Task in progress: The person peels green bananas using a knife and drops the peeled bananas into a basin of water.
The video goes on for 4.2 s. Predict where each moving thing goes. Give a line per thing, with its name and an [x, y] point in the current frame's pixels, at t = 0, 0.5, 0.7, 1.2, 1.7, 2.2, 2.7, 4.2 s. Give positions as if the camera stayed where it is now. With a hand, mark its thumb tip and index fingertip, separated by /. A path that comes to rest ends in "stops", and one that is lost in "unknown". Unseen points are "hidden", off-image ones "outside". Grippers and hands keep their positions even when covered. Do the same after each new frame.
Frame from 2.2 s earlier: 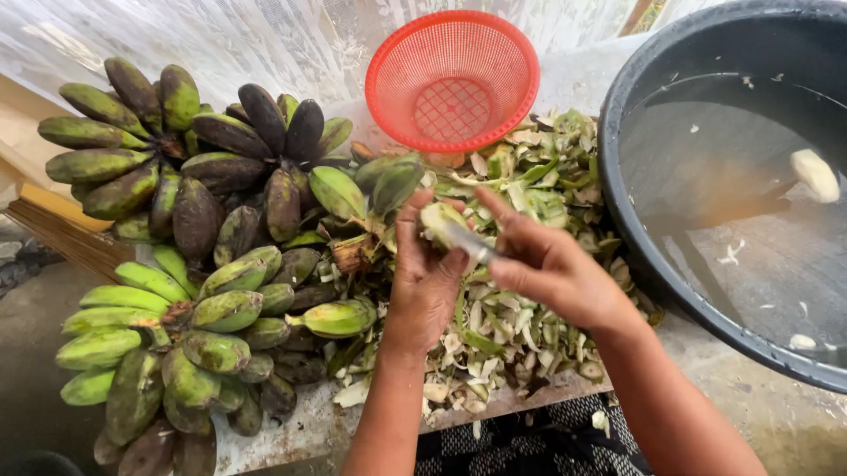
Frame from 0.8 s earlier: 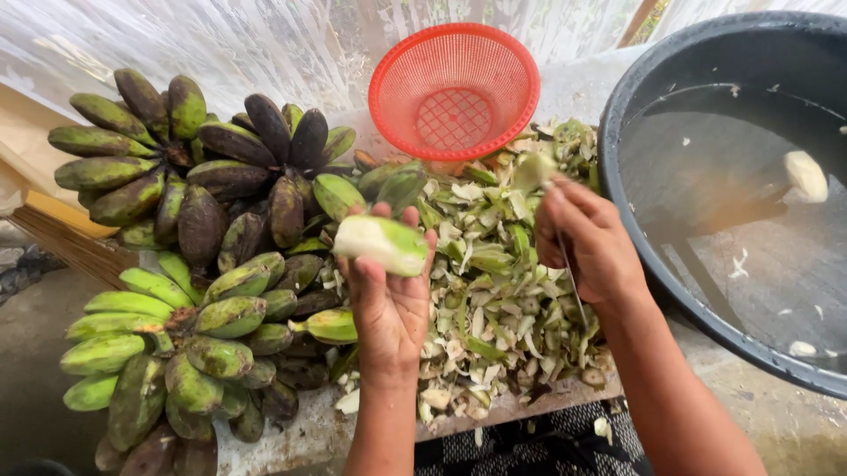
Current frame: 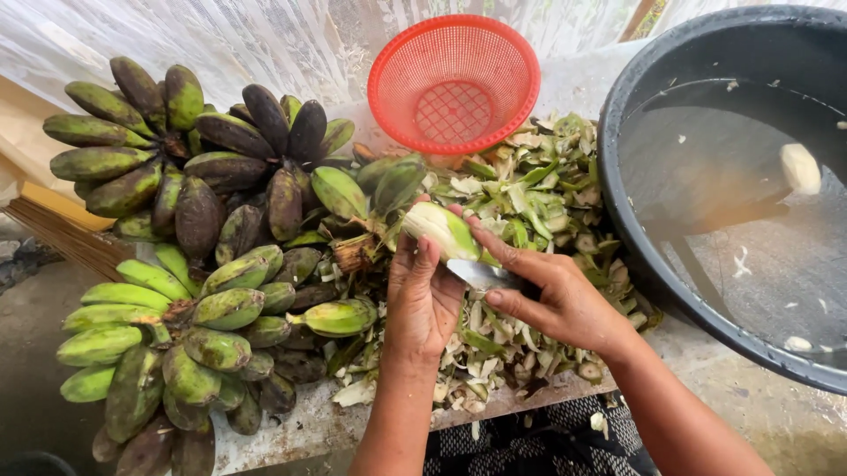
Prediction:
partly peeled banana: [442, 233] [440, 240] [444, 253] [437, 232] [439, 243] [449, 243] [448, 236] [441, 237]
metal knife: [510, 282] [497, 269] [538, 268] [499, 284] [500, 270] [505, 254] [489, 266] [492, 281]
left hand: [423, 241]/[425, 203] [439, 253]/[420, 206] [436, 264]/[420, 207] [417, 232]/[421, 194] [425, 244]/[422, 205] [438, 250]/[435, 208] [453, 256]/[438, 212] [424, 239]/[424, 204]
right hand: [490, 299]/[477, 232] [492, 276]/[477, 240] [524, 226]/[503, 216] [482, 296]/[484, 220] [488, 289]/[480, 249] [506, 252]/[491, 211] [484, 275]/[473, 225] [474, 307]/[464, 246]

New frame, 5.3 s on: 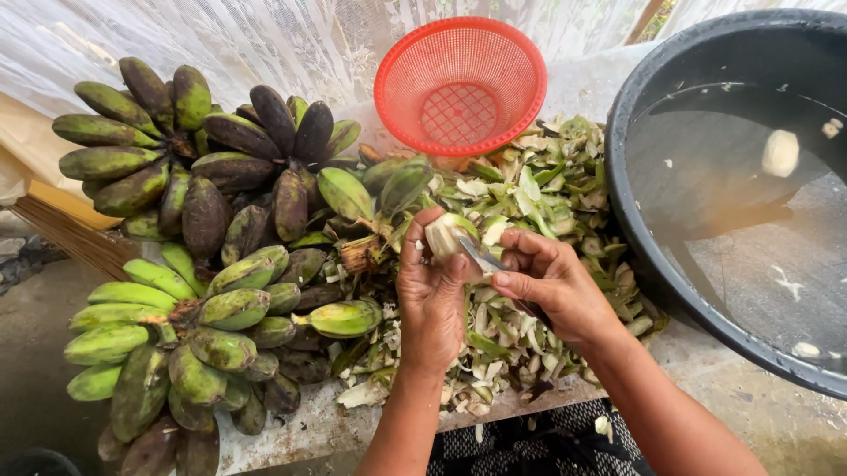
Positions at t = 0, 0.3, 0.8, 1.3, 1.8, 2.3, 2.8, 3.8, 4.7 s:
partly peeled banana: [451, 239] [457, 247] [435, 240] [448, 237] [465, 251] [455, 246] [460, 250] [438, 234] [448, 239]
metal knife: [504, 278] [507, 287] [567, 257] [506, 286] [529, 302] [505, 278] [517, 306] [502, 286] [512, 296]
left hand: [458, 261]/[441, 217] [478, 269]/[451, 232] [410, 249]/[420, 201] [431, 242]/[437, 206] [451, 263]/[451, 208] [449, 261]/[448, 208] [477, 266]/[453, 217] [415, 242]/[416, 197] [442, 260]/[425, 209]
right hand: [496, 281]/[491, 251] [503, 262]/[496, 259] [563, 202]/[537, 206] [484, 302]/[476, 245] [525, 272]/[502, 263] [497, 294]/[480, 246] [509, 257]/[494, 250] [485, 302]/[488, 224] [507, 267]/[496, 235]

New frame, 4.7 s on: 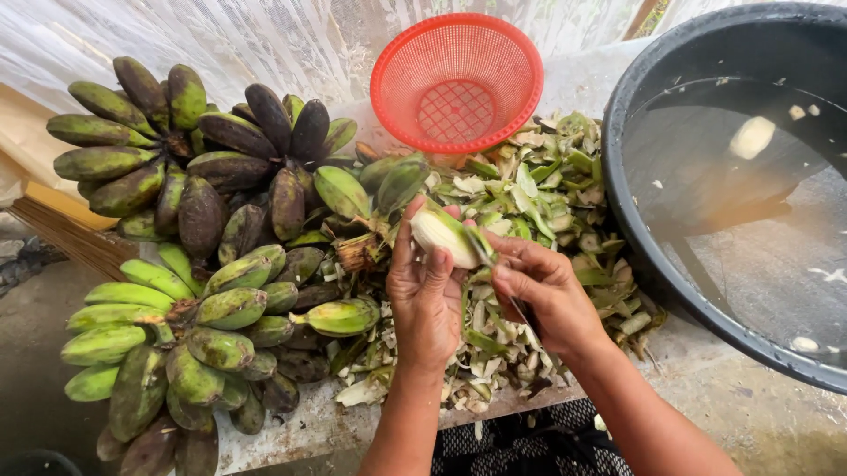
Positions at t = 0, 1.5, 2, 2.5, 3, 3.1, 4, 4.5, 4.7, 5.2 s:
partly peeled banana: [445, 235] [455, 253] [451, 245] [461, 258] [479, 270] [465, 265] [459, 256] [468, 276] [442, 257] [453, 266]
metal knife: [510, 292] [519, 291] [501, 291] [510, 270] [554, 269] [569, 262] [512, 300] [564, 280] [558, 321] [505, 281]
left hand: [439, 256]/[422, 206] [430, 243]/[453, 211] [424, 245]/[436, 203] [433, 257]/[446, 215] [452, 274]/[463, 227] [435, 262]/[456, 220] [437, 251]/[453, 216] [444, 266]/[469, 235] [409, 236]/[445, 210] [432, 247]/[453, 223]
right hand: [505, 263]/[494, 231] [510, 266]/[485, 232] [490, 300]/[493, 217] [490, 284]/[480, 222] [536, 217]/[513, 230] [558, 207]/[534, 217] [498, 322]/[478, 249] [537, 245]/[518, 214] [520, 280]/[494, 235] [493, 290]/[484, 236]

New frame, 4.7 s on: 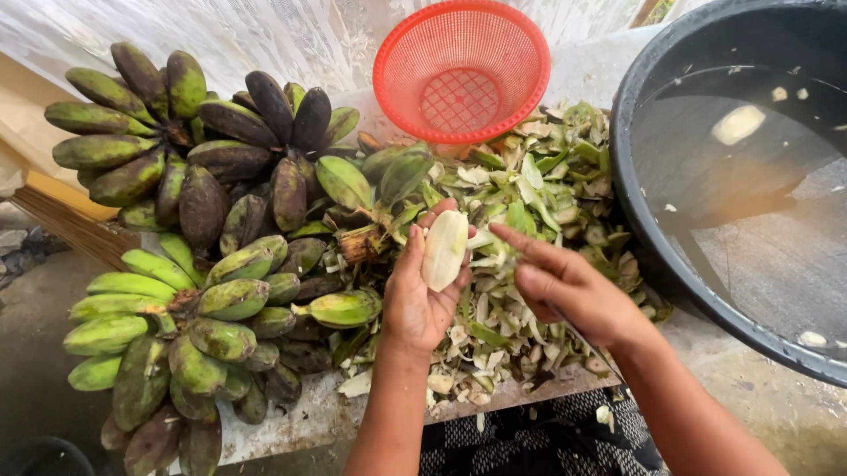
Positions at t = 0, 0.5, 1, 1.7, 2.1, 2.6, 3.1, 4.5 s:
partly peeled banana: [445, 250] [455, 259] [447, 252] [455, 251] [453, 252] [458, 251] [462, 257] [463, 257]
metal knife: [561, 315] [508, 275] [527, 280] [504, 248] [493, 278] [490, 250] [505, 237] [492, 242]
left hand: [411, 229]/[448, 203] [434, 240]/[455, 216] [424, 232]/[453, 211] [432, 227]/[460, 208] [432, 225]/[458, 209] [440, 229]/[465, 209] [447, 233]/[466, 213] [444, 232]/[472, 218]
right hand: [524, 274]/[497, 228] [496, 284]/[487, 229] [519, 262]/[504, 264] [496, 263]/[512, 271] [479, 292]/[495, 286] [490, 264]/[495, 257] [500, 254]/[517, 252] [490, 258]/[505, 249]

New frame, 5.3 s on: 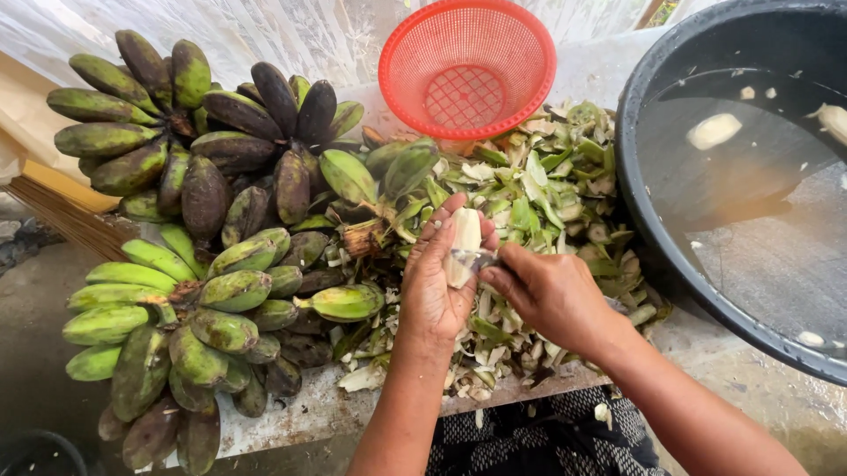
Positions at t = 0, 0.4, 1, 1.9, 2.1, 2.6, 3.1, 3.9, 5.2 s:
metal knife: [490, 262] [499, 261] [500, 284] [501, 241] [487, 285] [508, 225] [492, 249] [480, 282] [491, 258]
left hand: [445, 223]/[462, 198] [438, 221]/[453, 201] [442, 225]/[448, 208] [446, 224]/[466, 197] [448, 224]/[468, 197] [428, 220]/[461, 194] [434, 227]/[467, 208] [436, 224]/[467, 209] [450, 226]/[461, 213]
right hand: [486, 278]/[508, 273] [496, 275]/[519, 279] [486, 295]/[510, 289] [492, 255]/[520, 255] [486, 285]/[510, 285] [501, 240]/[518, 249] [483, 268]/[503, 266] [472, 296]/[501, 294] [482, 272]/[509, 272]

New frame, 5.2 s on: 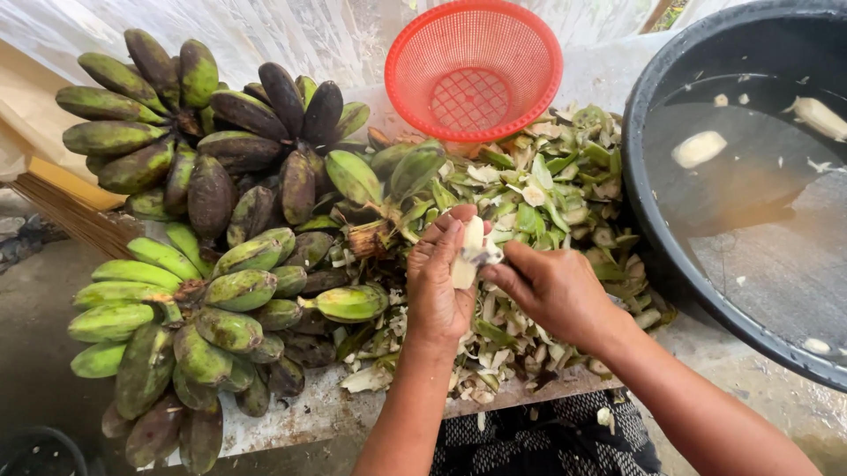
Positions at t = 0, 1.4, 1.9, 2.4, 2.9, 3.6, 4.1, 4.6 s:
metal knife: [496, 259] [518, 281] [520, 266] [529, 273] [578, 282] [521, 299] [572, 284] [519, 231]
left hand: [455, 227]/[466, 214] [455, 236]/[466, 201] [459, 248]/[463, 212] [469, 264]/[472, 225] [431, 246]/[460, 206] [454, 260]/[457, 207] [445, 252]/[459, 202] [440, 228]/[462, 195]
right hand: [487, 274]/[513, 274] [499, 303]/[495, 218] [508, 287]/[492, 223] [513, 296]/[496, 226] [557, 237]/[527, 199] [504, 320]/[482, 250] [546, 246]/[515, 220] [509, 237]/[529, 238]

